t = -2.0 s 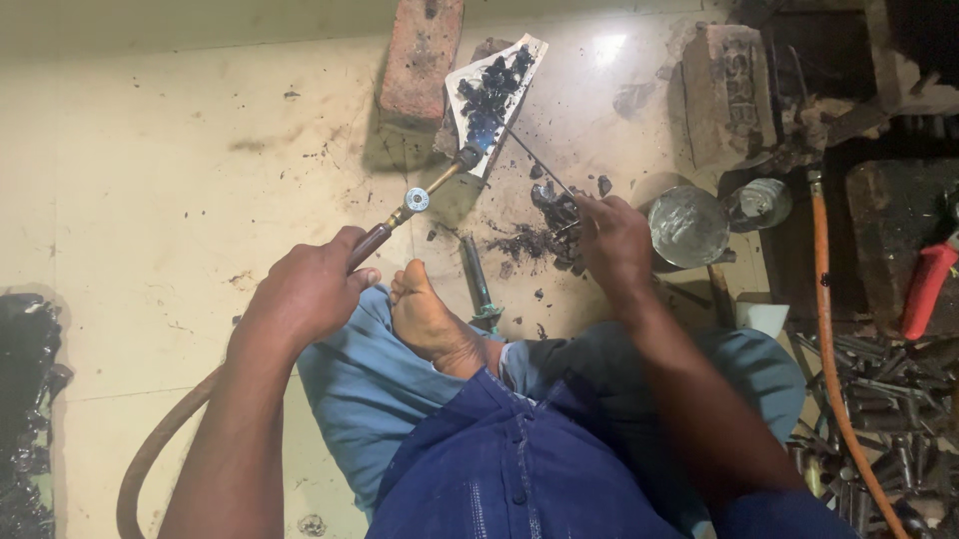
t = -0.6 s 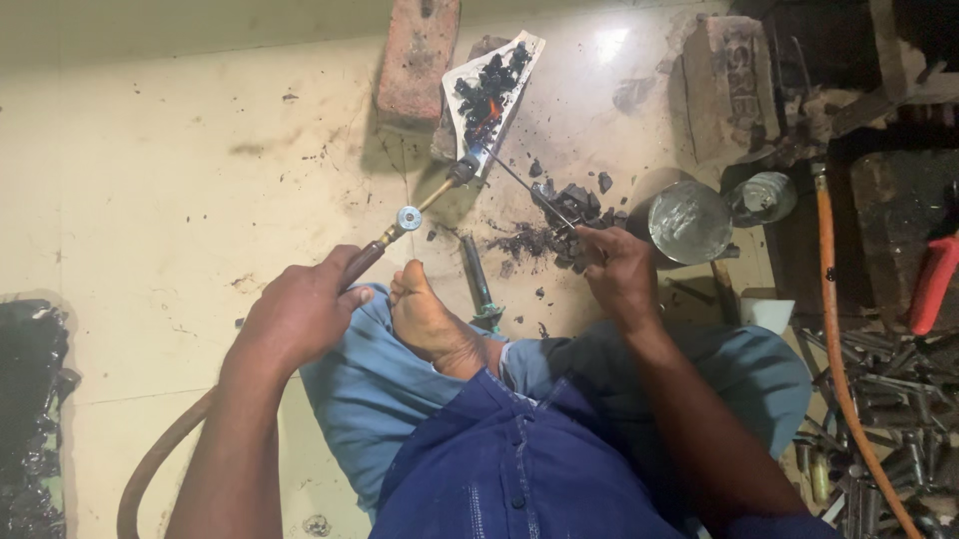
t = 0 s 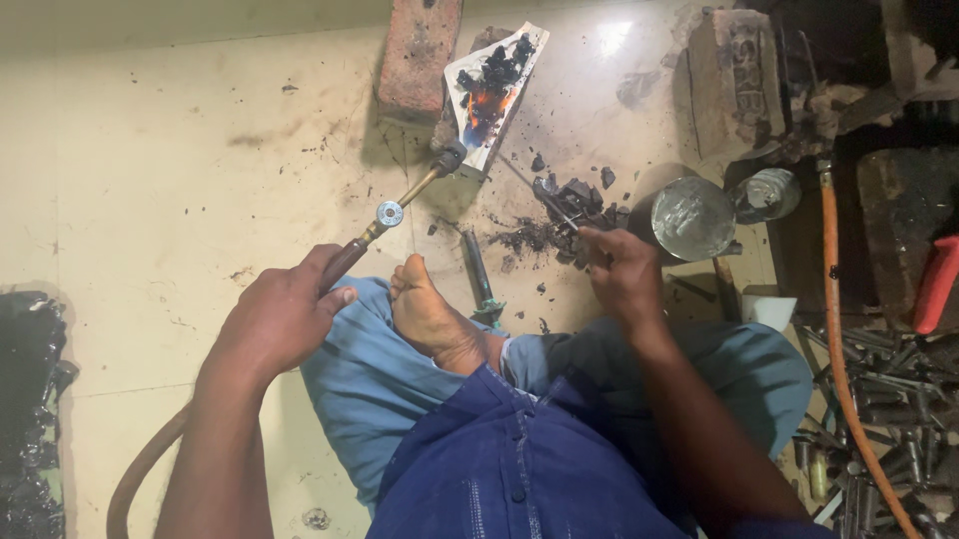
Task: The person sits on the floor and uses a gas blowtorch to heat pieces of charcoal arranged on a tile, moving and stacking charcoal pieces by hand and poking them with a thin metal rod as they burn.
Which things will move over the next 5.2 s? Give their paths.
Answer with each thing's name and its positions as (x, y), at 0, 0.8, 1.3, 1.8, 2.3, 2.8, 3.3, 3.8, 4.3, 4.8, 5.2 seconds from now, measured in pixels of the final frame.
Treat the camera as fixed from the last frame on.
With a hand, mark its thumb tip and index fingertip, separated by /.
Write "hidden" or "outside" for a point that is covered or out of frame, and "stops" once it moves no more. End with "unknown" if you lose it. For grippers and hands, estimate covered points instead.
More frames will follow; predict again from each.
brass gas blowtorch with hose: (378, 226) (392, 235) (356, 224) (400, 239) (387, 223) (384, 220) (383, 218) (376, 219) (390, 224) (383, 206) (383, 180)
thin metal rod: (536, 192) (543, 173) (533, 190) (531, 185) (531, 187) (531, 178) (530, 166) (522, 172) (542, 161) (526, 173) (545, 156)
left hand: (352, 292)/(337, 258) (363, 299)/(352, 264) (341, 293)/(318, 258) (371, 303)/(356, 266) (370, 285)/(351, 247) (367, 283)/(350, 244) (366, 282)/(348, 245) (359, 283)/(343, 247) (368, 288)/(352, 249) (365, 272)/(346, 237) (373, 248)/(350, 212)
right hand: (592, 248)/(581, 226) (586, 231)/(580, 208) (584, 249)/(577, 228) (574, 240)/(564, 217) (565, 243)/(560, 215) (570, 237)/(561, 207) (574, 232)/(567, 202) (562, 221)/(555, 203) (585, 225)/(580, 200) (563, 221)/(552, 203) (580, 207)/(571, 183)

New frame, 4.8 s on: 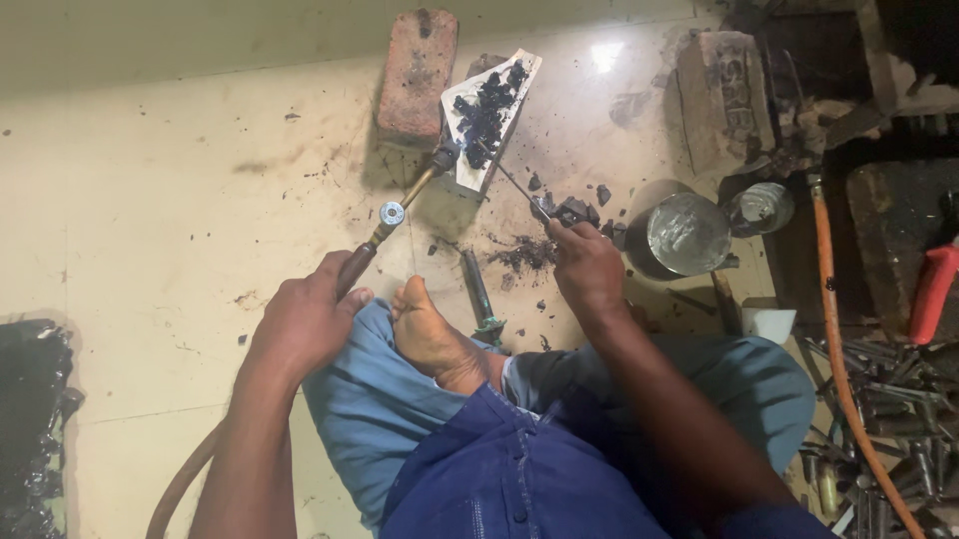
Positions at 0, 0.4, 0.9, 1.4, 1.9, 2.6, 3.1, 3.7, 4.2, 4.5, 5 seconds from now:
brass gas blowtorch with hose: (384, 229) (384, 204) (404, 193) (428, 157) (440, 129) (437, 135) (418, 141) (416, 139) (423, 144) (417, 145) (418, 166)
thin metal rod: (523, 193) (541, 176) (525, 165) (548, 155) (557, 127) (556, 141) (546, 133) (535, 135) (551, 153) (535, 168) (535, 168)
left hand: (367, 294)/(348, 259) (375, 270)/(352, 235) (387, 256)/(367, 224) (412, 218)/(392, 187) (424, 189)/(404, 163) (420, 195)/(402, 170) (405, 203)/(388, 175) (400, 203)/(380, 183) (406, 205)/(385, 179) (400, 207)/(381, 180) (400, 224)/(380, 195)
right hand: (561, 238)/(550, 221) (577, 225)/(567, 202) (557, 207)/(545, 188) (584, 215)/(576, 189) (598, 198)/(591, 173) (590, 203)/(582, 182) (583, 207)/(573, 177) (570, 203)/(562, 175) (581, 219)/(576, 191) (576, 236)/(568, 203) (569, 223)/(563, 195)

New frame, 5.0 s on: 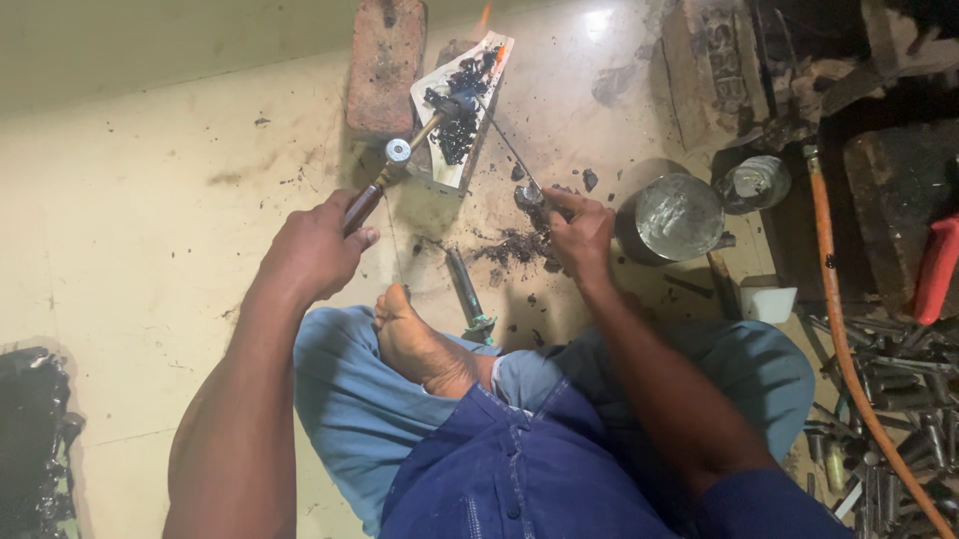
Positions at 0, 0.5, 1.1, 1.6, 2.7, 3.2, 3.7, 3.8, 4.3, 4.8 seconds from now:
brass gas blowtorch with hose: (390, 168) (369, 190) (378, 208) (368, 206) (361, 196) (365, 193) (361, 187) (358, 185) (356, 187) (385, 156)
thin metal rod: (517, 157) (526, 162) (513, 185) (504, 182) (505, 157) (517, 149) (521, 137) (528, 142) (531, 133) (533, 129)
left hand: (375, 230)/(353, 201) (353, 256)/(331, 221) (358, 274)/(337, 235) (350, 272)/(331, 235) (346, 266)/(328, 229) (351, 262)/(332, 223) (347, 256)/(327, 219) (346, 255)/(326, 218) (345, 256)/(325, 218) (370, 229)/(346, 196)
right hand: (556, 212)/(548, 183) (566, 225)/(560, 198) (561, 253)/(554, 220) (543, 240)/(536, 213) (556, 223)/(544, 189) (567, 205)/(557, 178) (574, 195)/(561, 172) (574, 192)/(562, 171) (582, 183)/(571, 160) (586, 173)/(573, 157)

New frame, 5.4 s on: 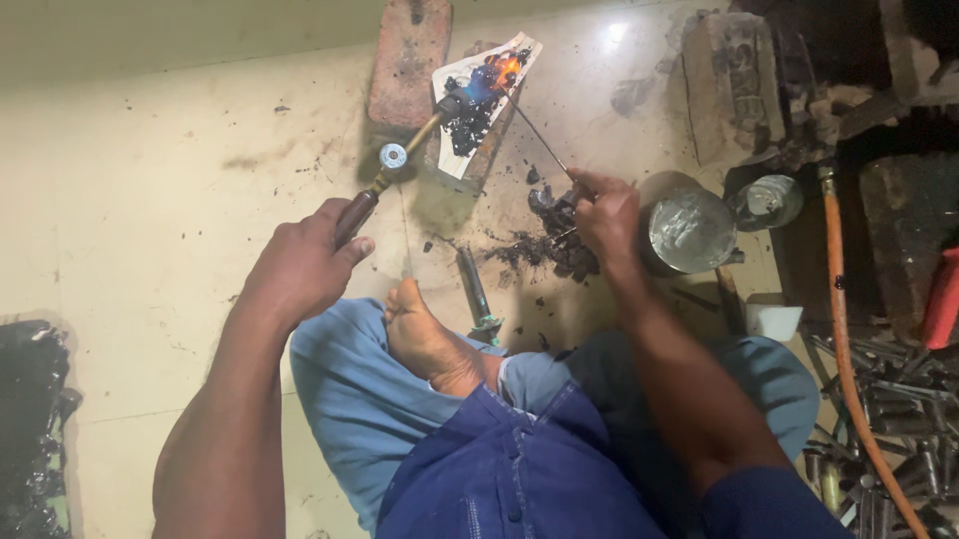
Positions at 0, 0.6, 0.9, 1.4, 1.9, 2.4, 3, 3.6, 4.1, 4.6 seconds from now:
brass gas blowtorch with hose: (385, 174) (389, 184) (379, 187) (365, 177) (367, 178) (378, 185) (343, 195) (335, 206) stops
thin metal rod: (545, 144) (527, 152) (533, 156) (518, 145) (547, 144) (520, 156) (512, 222) (468, 209) (467, 199) (477, 202)
left hand: (369, 242)/(349, 208) (372, 249)/(354, 214) (359, 252)/(342, 215) (356, 244)/(338, 211) (358, 246)/(340, 211) (363, 251)/(345, 218) (335, 265)/(316, 232) (327, 277)/(308, 243) stops
right hand: (587, 197)/(571, 167) (576, 221)/(560, 183) (581, 220)/(568, 182) (567, 225)/(553, 188) (590, 223)/(578, 185) (574, 231)/(558, 192) (546, 274)/(537, 238) (508, 248)/(495, 228) (514, 240)/(498, 215) (528, 246)/(514, 223)

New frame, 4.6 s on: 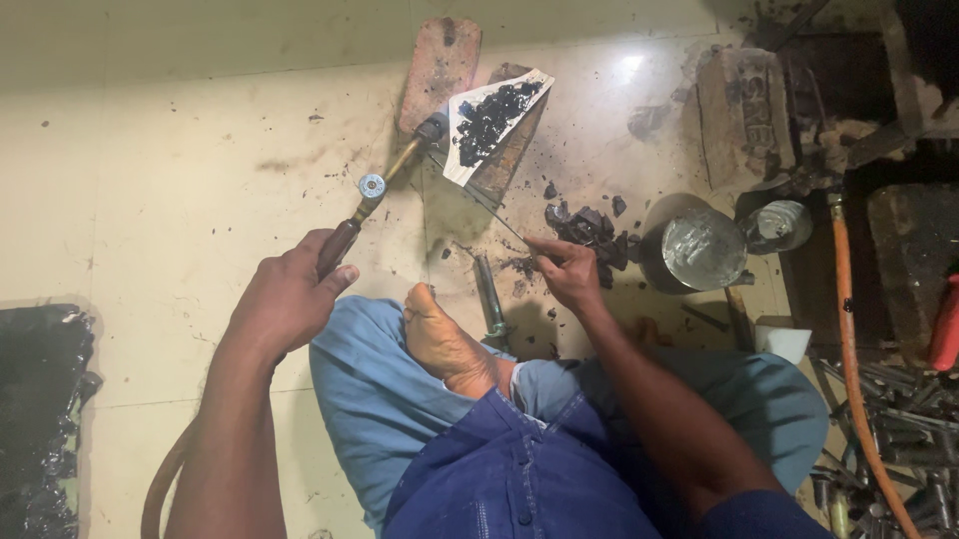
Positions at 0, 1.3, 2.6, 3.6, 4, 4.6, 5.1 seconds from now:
brass gas blowtorch with hose: (366, 202) (450, 147) (431, 151) (392, 161) (402, 205) (397, 207) (377, 209)
thin metal rod: (494, 214) (576, 157) (569, 146) (556, 156) (551, 170) (548, 186) (556, 177)
left hand: (353, 270)/(335, 241) (430, 206)/(412, 190) (416, 209)/(395, 193) (381, 224)/(363, 204) (383, 263)/(368, 234) (376, 267)/(362, 236) (360, 271)/(343, 240)
right hand: (543, 259)/(530, 236) (615, 225)/(609, 199) (600, 201)/(595, 177) (597, 216)/(586, 189) (598, 227)/(584, 200) (586, 243)/(576, 212) (589, 239)/(579, 209)

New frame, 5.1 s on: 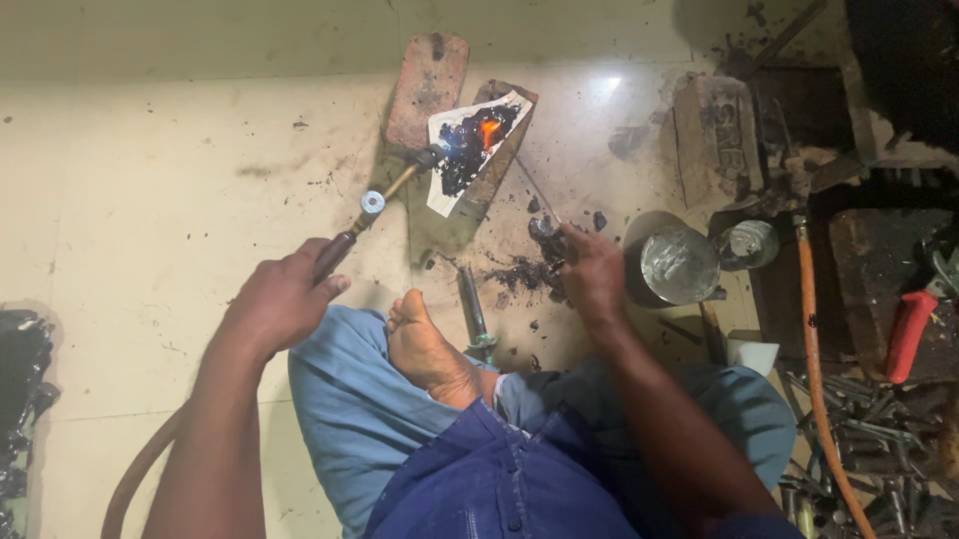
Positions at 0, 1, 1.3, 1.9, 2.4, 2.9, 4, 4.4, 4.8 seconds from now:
brass gas blowtorch with hose: (363, 219) (334, 230) (352, 229) (382, 238) (376, 254) (384, 264) (365, 248) (367, 211) (368, 207)
thin metal rod: (539, 192) (472, 240) (482, 241) (538, 283) (526, 226) (519, 234) (509, 241) (530, 203) (522, 196)
left hand: (344, 281)/(326, 249) (324, 296)/(305, 264) (334, 292)/(317, 260) (358, 296)/(345, 265) (351, 313)/(339, 284) (355, 323)/(348, 289) (343, 312)/(331, 278) (352, 278)/(333, 246) (357, 270)/(338, 241)
right hand: (570, 253)/(561, 223) (509, 282)/(499, 260) (518, 289)/(511, 269) (574, 333)/(567, 305) (569, 272)/(563, 258) (562, 286)/(552, 270) (545, 286)/(536, 267) (566, 261)/(562, 236) (561, 263)/(555, 232)

